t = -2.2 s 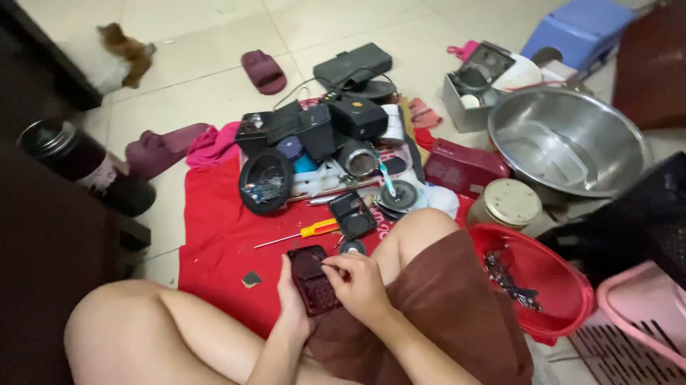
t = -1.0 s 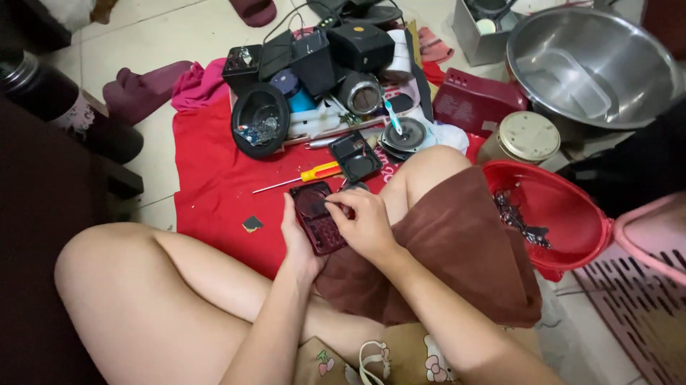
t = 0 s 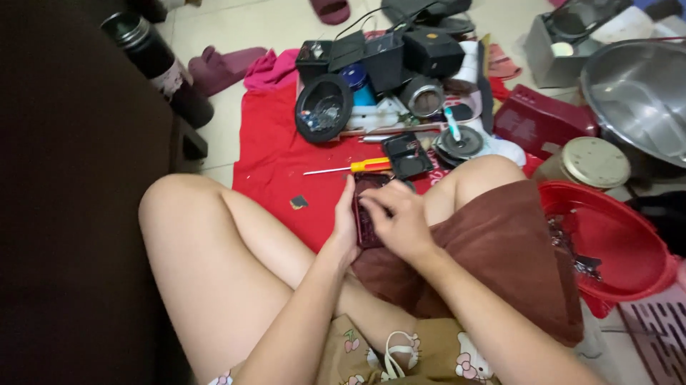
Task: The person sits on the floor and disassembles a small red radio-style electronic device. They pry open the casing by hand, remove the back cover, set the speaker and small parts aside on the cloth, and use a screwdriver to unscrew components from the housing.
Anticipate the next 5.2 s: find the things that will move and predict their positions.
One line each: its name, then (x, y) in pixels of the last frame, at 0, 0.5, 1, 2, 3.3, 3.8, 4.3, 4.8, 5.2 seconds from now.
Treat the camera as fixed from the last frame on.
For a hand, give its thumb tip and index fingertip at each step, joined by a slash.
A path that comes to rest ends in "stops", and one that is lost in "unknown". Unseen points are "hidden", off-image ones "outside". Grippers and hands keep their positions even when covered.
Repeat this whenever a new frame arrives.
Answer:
dark red radio casing: (368, 211) (373, 204) (370, 203) (350, 193) (348, 195) (347, 192) (346, 194) stops
small dark sandpaper piece: (362, 198) (384, 176) (366, 190) (347, 200) (351, 199) stops
left hand: (345, 170)/(378, 181) (346, 166)/(378, 179) (345, 168)/(376, 181) (313, 166)/(344, 171) (319, 166)/(351, 179) (315, 168)/(344, 178) (312, 171)/(341, 181) (313, 172)/(341, 183) (315, 174)/(342, 187)
right hand: (364, 200)/(363, 198) (388, 180)/(385, 175) (370, 196)/(367, 192) (352, 204)/(347, 202) (359, 199)/(353, 195) stops

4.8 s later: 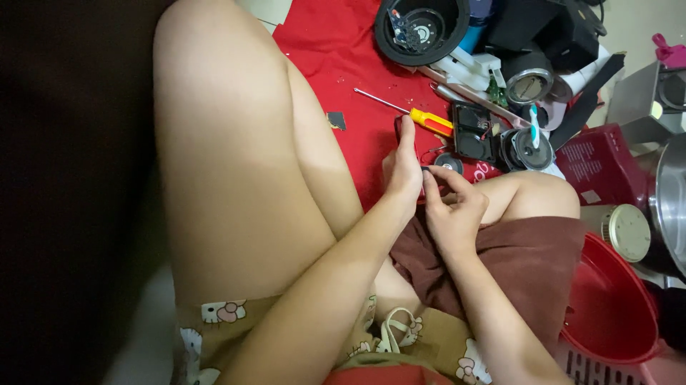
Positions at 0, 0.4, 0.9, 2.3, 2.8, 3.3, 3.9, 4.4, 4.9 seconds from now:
dark red radio casing: (416, 158) (416, 164) (419, 167) (401, 135) stops
left hand: (407, 116)/(410, 142) (408, 119)/(408, 148) (410, 121)/(411, 153) (413, 119)/(412, 151) (416, 119)/(412, 151) (416, 119)/(412, 152) (419, 117)/(415, 149) (420, 123)/(416, 156) (414, 121)/(413, 153)

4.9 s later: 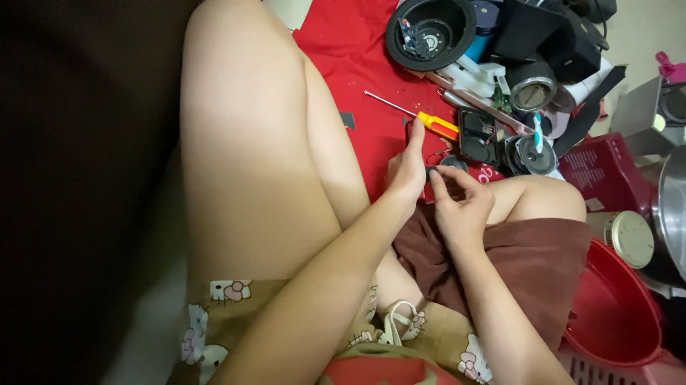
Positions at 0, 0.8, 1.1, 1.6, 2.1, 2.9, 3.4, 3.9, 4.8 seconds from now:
dark red radio casing: (409, 133) (408, 132) (406, 159) (394, 172) (397, 166) (396, 163) (400, 161) (394, 162) (385, 137)
small dark sandpaper piece: (431, 171) (431, 170) (416, 169) (411, 168) (426, 157) (402, 168) (403, 172) (406, 167) (411, 166)
left hand: (420, 120)/(417, 154) (419, 116)/(414, 152) (404, 115)/(394, 151) (384, 118)/(378, 154) (400, 102)/(377, 144) (392, 118)/(395, 148) (402, 118)/(402, 148) (390, 120)/(388, 145) (395, 122)/(388, 146)
right hand: (433, 176)/(435, 170) (434, 173)/(435, 168) (426, 171)/(429, 164) (422, 170)/(423, 162) (438, 160)/(442, 152) (400, 179)/(402, 170) (401, 179)/(402, 170) (417, 168)/(419, 161) (421, 169)/(420, 162)

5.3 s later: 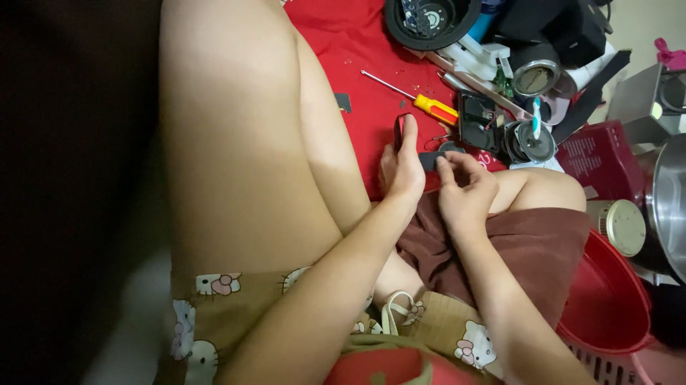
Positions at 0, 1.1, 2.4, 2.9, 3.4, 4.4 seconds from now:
dark red radio casing: (399, 133) (416, 158) (425, 153) (431, 151) (408, 168) (411, 168)
small dark sandpaper piece: (430, 160) (438, 153) (434, 171) (494, 160) (430, 161) (421, 157)
left hand: (412, 120)/(401, 141) (415, 115)/(409, 143) (424, 116)/(430, 143) (433, 129)/(423, 132) (425, 121)/(421, 137) (420, 112)/(418, 143)
right hand: (444, 162)/(443, 156) (445, 156)/(447, 149) (433, 172)/(435, 164) (514, 172)/(512, 166) (433, 171)/(433, 156) (424, 170)/(422, 158)

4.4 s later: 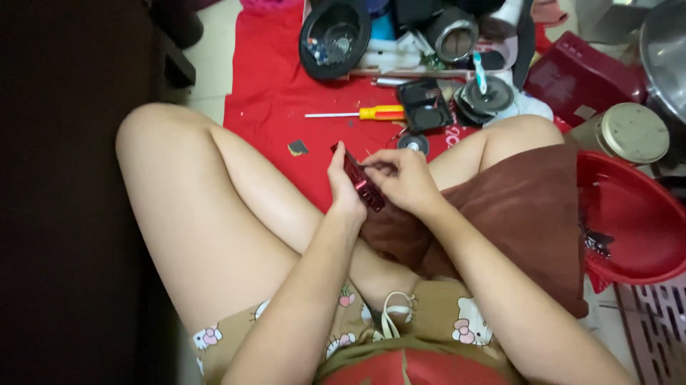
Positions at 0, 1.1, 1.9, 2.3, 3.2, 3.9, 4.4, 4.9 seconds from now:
small dark sandpaper piece: (363, 166) (366, 178) (368, 175) (364, 173) (366, 160) (367, 160) (371, 151) (358, 151)
left hand: (339, 131)/(355, 155) (333, 144)/(355, 159) (333, 143)/(358, 160) stops
right hand: (372, 174)/(365, 166) (371, 187)/(365, 180) (372, 184)/(367, 179) (368, 181)/(363, 173) (372, 168)/(368, 159) (372, 172)/(369, 163) (380, 161)/(374, 159) (362, 160)/(359, 158)

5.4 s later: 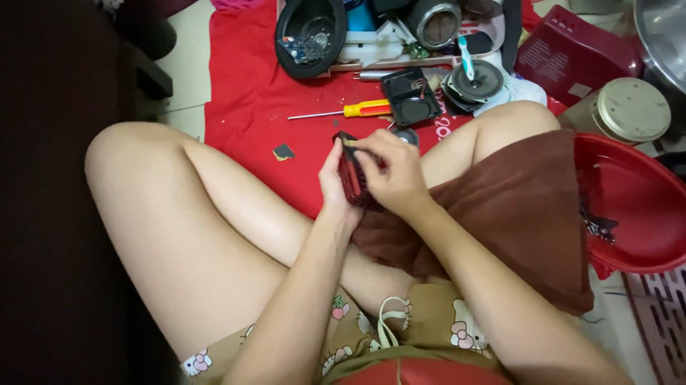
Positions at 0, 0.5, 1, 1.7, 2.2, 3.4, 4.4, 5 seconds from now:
dark red radio casing: (355, 173) (359, 174) (360, 171) (264, 145) (314, 153) hidden (345, 169) (365, 128)
small dark sandpaper piece: (350, 144) (355, 148) (356, 148) (343, 173) hidden hidden hidden hidden
black plastic back cover: (411, 97) (411, 97) (411, 97) (411, 97) (393, 84) (352, 149) (331, 140) (354, 141)
blue circuit board: (305, 48) (305, 48) (305, 48) (305, 48) (305, 48) (305, 48) (292, 21) (413, 110)
left hand: (334, 142)/(354, 145) (341, 142)/(360, 144) (342, 142)/(362, 144) (217, 121)/(246, 127) (284, 124)/(300, 138) (332, 129)/(324, 132) (281, 141)/(274, 134) (296, 127)/(306, 121)
right hand: (358, 153)/(351, 149) (362, 158)/(358, 153) (362, 158)/(356, 154) (353, 194)/(348, 189) (375, 116)/(403, 85) (354, 146)/(373, 130) (281, 17)/(285, 17) (414, 106)/(410, 114)

